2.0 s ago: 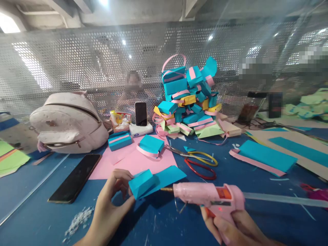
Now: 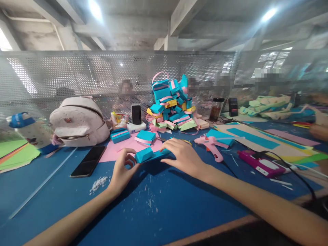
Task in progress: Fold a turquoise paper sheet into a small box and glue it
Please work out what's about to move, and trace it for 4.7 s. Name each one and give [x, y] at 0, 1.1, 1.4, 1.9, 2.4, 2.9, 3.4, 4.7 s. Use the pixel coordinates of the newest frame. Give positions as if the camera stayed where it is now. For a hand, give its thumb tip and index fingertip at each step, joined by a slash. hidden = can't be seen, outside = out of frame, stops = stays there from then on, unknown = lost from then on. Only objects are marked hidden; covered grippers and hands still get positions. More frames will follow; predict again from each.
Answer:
left hand: [141, 161]/[137, 154] [145, 166]/[147, 155] [144, 166]/[148, 158] stops
right hand: [162, 160]/[162, 152] [162, 162]/[164, 163] [163, 162]/[164, 163] [161, 167]/[157, 161] [164, 163]/[156, 163] [163, 162]/[156, 163] [162, 164]/[157, 163] [163, 160]/[165, 161]

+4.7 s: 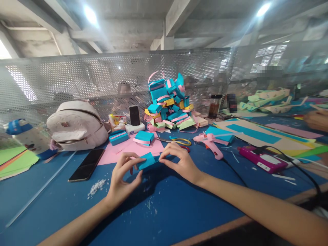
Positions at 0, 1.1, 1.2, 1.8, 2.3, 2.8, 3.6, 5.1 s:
turquoise paper box: [149, 161] [149, 163] [149, 162] [148, 169] [148, 171] [147, 171] [147, 172] [155, 158]
left hand: [141, 169]/[145, 160] [145, 172]/[145, 158] [144, 166]/[146, 152] [156, 167]/[155, 169] [156, 167]/[156, 170] [155, 167]/[155, 171] [155, 169]/[155, 172] [152, 167]/[146, 149]
right hand: [159, 160]/[161, 161] [159, 162]/[159, 162] [158, 161]/[159, 162] [159, 166]/[158, 164] [158, 168]/[159, 167] [158, 169]/[158, 168] [158, 170]/[158, 168] [163, 154]/[164, 153]

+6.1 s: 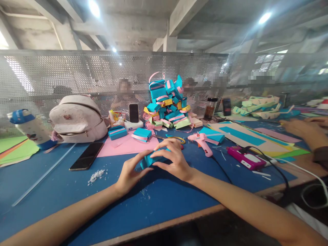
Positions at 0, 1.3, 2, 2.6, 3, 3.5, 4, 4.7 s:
left hand: [152, 168]/[151, 152] [151, 167]/[151, 152] [151, 166]/[150, 151] [151, 166]/[150, 151] [151, 166]/[149, 151] [150, 164]/[148, 148] stops
right hand: [153, 163]/[152, 157] [154, 162]/[152, 155] [154, 162]/[152, 154] [155, 161]/[155, 161] [156, 158]/[156, 159] [159, 152]/[158, 153] [159, 149]/[158, 149] [156, 153]/[157, 154]

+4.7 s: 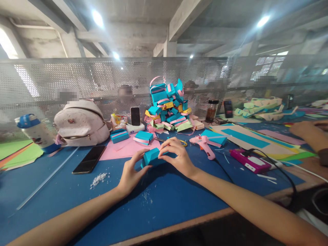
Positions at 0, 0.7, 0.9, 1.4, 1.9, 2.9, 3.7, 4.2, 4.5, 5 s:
right hand: [158, 156]/[159, 157] [159, 155]/[160, 156] [159, 155]/[160, 156] [157, 161]/[158, 162] [156, 163]/[156, 164] [159, 158]/[159, 158] [156, 162]/[156, 162] stops

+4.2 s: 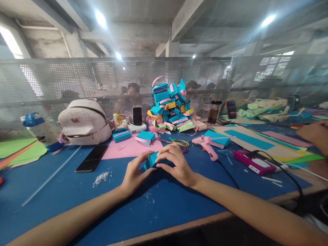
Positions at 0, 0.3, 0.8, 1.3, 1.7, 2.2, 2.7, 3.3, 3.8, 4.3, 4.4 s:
left hand: [155, 168]/[153, 153] [155, 168]/[154, 153] [155, 168]/[154, 153] [155, 167]/[153, 152] [156, 167]/[153, 152] [153, 162]/[148, 149] stops
right hand: [158, 163]/[157, 162] [157, 162]/[157, 163] [158, 162]/[159, 162] [157, 162]/[157, 162] [159, 159]/[160, 160] [164, 150]/[166, 153] [162, 154]/[167, 157] [161, 157]/[160, 157] [160, 157]/[163, 158] [161, 156]/[167, 156] [161, 156]/[167, 155]

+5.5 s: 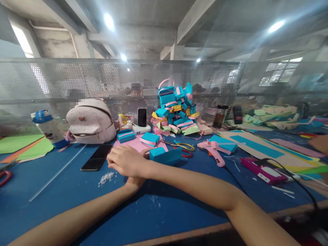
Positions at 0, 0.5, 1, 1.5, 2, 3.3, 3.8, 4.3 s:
turquoise paper box: [161, 157] [161, 156] [167, 153] [157, 154] stops
right hand: [108, 166]/[112, 163] [91, 169]/[106, 165] [122, 160]/[124, 156] [160, 150]/[162, 148] [161, 157]/[161, 155] [160, 152]/[161, 155] stops

